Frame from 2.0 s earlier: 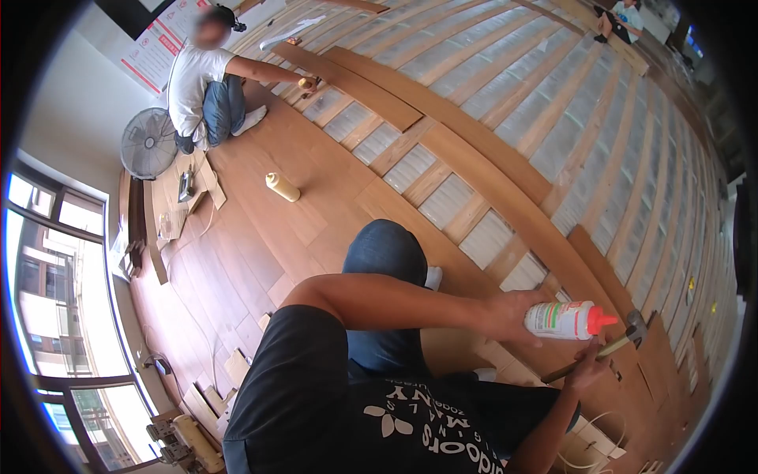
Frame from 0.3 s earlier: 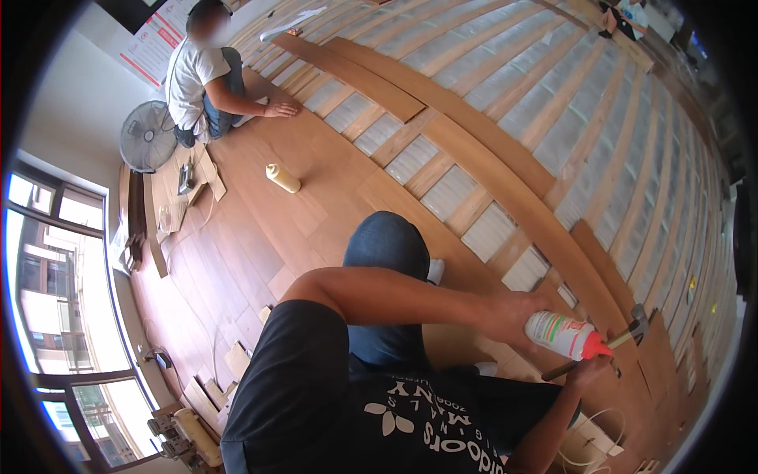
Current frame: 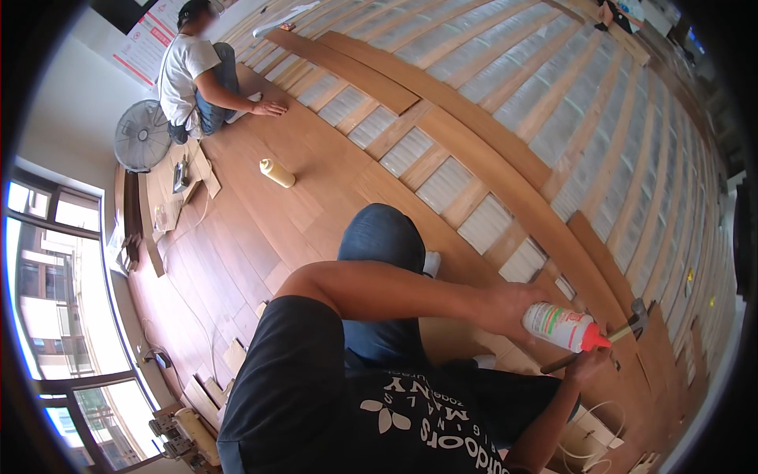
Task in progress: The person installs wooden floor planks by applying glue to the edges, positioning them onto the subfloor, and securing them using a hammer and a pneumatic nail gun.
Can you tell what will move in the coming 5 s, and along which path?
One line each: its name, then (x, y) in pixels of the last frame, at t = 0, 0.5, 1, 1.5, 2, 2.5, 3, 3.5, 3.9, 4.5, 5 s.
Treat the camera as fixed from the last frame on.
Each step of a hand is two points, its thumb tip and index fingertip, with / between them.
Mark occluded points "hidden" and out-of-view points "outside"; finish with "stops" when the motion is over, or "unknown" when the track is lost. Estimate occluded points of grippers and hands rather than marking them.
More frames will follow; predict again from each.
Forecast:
white glue bottle with red cap: (563, 327) (564, 330) (563, 328) (562, 332) (556, 325) (518, 262) (521, 252) (543, 297) (540, 318) (592, 332) (618, 304)
claw hammer: (611, 338) (612, 337) (612, 337) (609, 338) (612, 333) (612, 330) (580, 440) hidden hidden hidden hidden
left hand: (525, 343)/(543, 305) (525, 344)/(544, 305) (526, 342)/(545, 304) (525, 343)/(544, 306) (525, 337)/(545, 298) (506, 299)/(523, 268) (509, 287)/(525, 260) (523, 315)/(536, 276) (515, 331)/(538, 288) (528, 338)/(566, 283) (390, 179)/(383, 157)
right hand: (597, 330)/(606, 323) (596, 330)/(605, 323) (597, 330)/(606, 323) (597, 332)/(605, 323) (595, 327)/(604, 320) (602, 326)/(603, 329) (584, 426)/(579, 427) (499, 396)/(498, 395) (514, 394)/(515, 392) (586, 378)/(620, 324) (611, 306)/(633, 294)

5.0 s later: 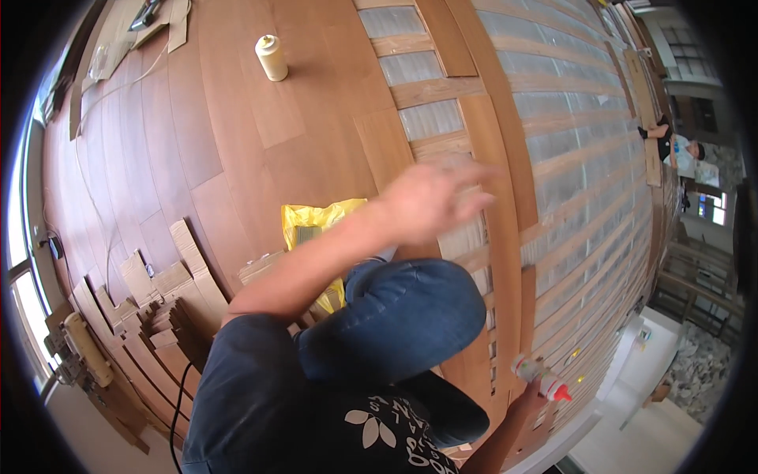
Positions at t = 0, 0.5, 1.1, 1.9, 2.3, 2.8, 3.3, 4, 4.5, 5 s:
white glue bottle with red cap: (541, 379) (522, 428) (524, 408) (527, 403) (517, 396) (525, 328) (554, 258) (543, 258) (547, 263) (547, 263)
yellow plastic bag of nails: (317, 237) (317, 237) (317, 237) (305, 239) (226, 200) stops
left hand: (477, 217)/(483, 181) (319, 176)/(290, 157) (384, 163)/(374, 133) (315, 220)/(315, 213) (221, 202)/(215, 188) (247, 159)/(245, 131) (414, 165)/(425, 155) (487, 140)/(489, 138) (485, 148)/(491, 143) (486, 151)/(491, 144)
right hand: (538, 380)/(554, 377) (515, 419)/(525, 425) (519, 398)/(524, 398) (523, 395)/(528, 397) (516, 393)/(524, 394) (500, 313)/(515, 306) (538, 248)/(544, 252) (516, 241)/(518, 247) (517, 224)/(510, 234) (532, 223)/(524, 230)

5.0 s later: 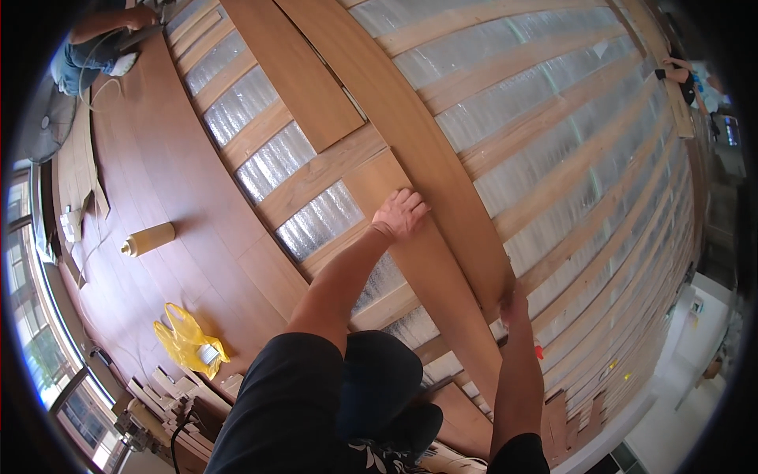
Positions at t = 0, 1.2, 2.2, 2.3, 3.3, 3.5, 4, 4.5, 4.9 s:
white glue bottle with red cap: (537, 348) (537, 348) (537, 348) (537, 348) (537, 348) (537, 348) (520, 336) outside outside
long brown wooden floor plank: (405, 124) (384, 211) (417, 307) (425, 307) (413, 319) (406, 300) (401, 268) (420, 271) (419, 272)
left hand: (420, 220)/(427, 206) (327, 116)/(351, 113) (409, 311)/(412, 304) (420, 317)/(422, 313) (407, 332)/(426, 327) (410, 308)/(420, 307) (413, 313)/(419, 313) (431, 307)/(436, 306) (427, 306)/(433, 301)
right hand: (518, 278)/(509, 287) (475, 429)/(466, 422) (437, 415)/(456, 407) (442, 425)/(454, 417) (450, 410)/(457, 401) (480, 379)/(490, 369) (519, 343)/(528, 339) outside outside

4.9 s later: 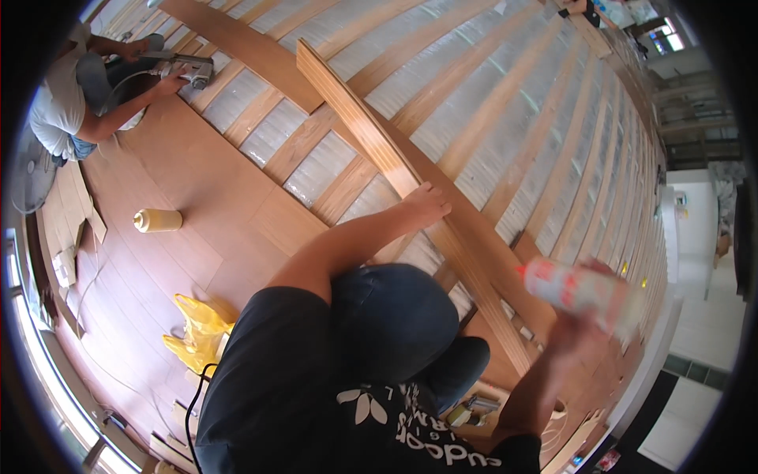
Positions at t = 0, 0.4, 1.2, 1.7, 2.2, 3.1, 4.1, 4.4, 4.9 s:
white glue bottle with red cap: (580, 293) (599, 249) (408, 38) (344, 14) (344, 23) (337, 23) (546, 286) (552, 338) (514, 346)
long brown wooden floor plank: (422, 201) (425, 195) (403, 161) (401, 153) (401, 157) (390, 150) (430, 229) (442, 247) (449, 253)
left hand: (439, 212)/(442, 206) (445, 215)/(449, 212) (458, 225)/(457, 220) (464, 228)/(463, 222) (473, 232)/(477, 225) (466, 212)/(477, 201) (410, 221)/(418, 220) (404, 211)/(416, 213) (394, 204)/(412, 204)
right hand: (615, 313)/(632, 278) (617, 276)/(641, 228) (418, 32)/(412, 28) (334, 14)/(351, 4) (334, 23)/(350, 13) (328, 26)/(342, 16) (568, 299)/(554, 277) (568, 354)/(560, 327) (523, 351)/(513, 331)

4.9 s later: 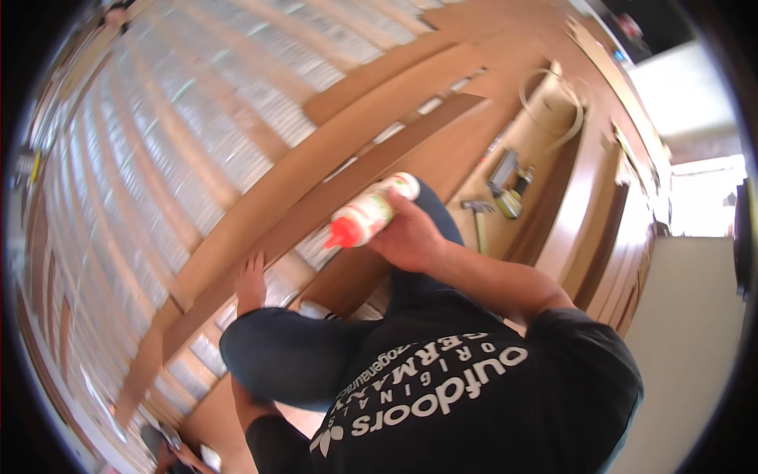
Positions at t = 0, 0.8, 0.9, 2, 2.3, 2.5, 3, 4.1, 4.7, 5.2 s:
white glue bottle with red cap: (372, 211) (381, 194) (374, 194) (253, 260) (255, 272) (254, 275) (255, 279) (282, 269) (270, 273) (257, 264)
long brown wooden floor plank: (308, 216) (283, 206) (282, 206) (285, 215) stops
left hand: (258, 270)/(259, 251) (251, 249)/(250, 228) (253, 249)/(247, 228) (287, 262)/(262, 226) (290, 273)/(268, 240) (291, 274)/(270, 244) (286, 276)/(278, 250) (300, 276)/(288, 236) (294, 276)/(284, 239) (286, 261)/(246, 229)
right hand: (391, 187)/(364, 195) (403, 169)/(373, 180) (395, 167)/(365, 178) (319, 274)/(309, 258) (328, 282)/(315, 266) (332, 282)/(317, 270) (339, 266)/(340, 263) (333, 266)/(330, 257) (336, 255)/(336, 252) (316, 246)/(312, 240)

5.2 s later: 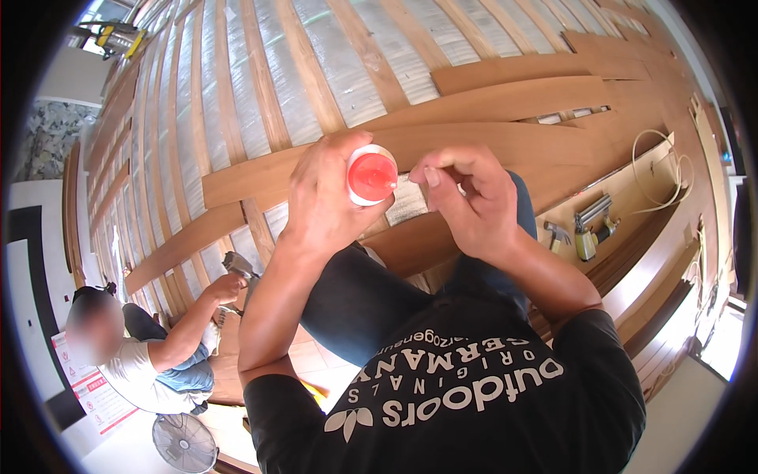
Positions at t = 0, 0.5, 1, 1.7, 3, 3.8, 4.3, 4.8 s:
white glue bottle with red cap: (359, 175) (355, 169) (314, 149) (331, 144) (355, 138) (284, 146) (251, 183) (268, 179)
left hand: (385, 187)/(366, 137) (387, 176)/(359, 131) (348, 146)/(323, 111) (355, 154)/(325, 116) (374, 148)/(340, 100) (321, 140)/(267, 113) (289, 175)/(238, 149) (300, 178)/(253, 145)
right hand: (426, 178)/(425, 171) (409, 183)/(410, 176) (383, 156)/(389, 144) (424, 191)/(426, 191) (522, 194)/(524, 184) (434, 193)/(431, 189) (429, 203)/(437, 202) (446, 189)/(454, 194)

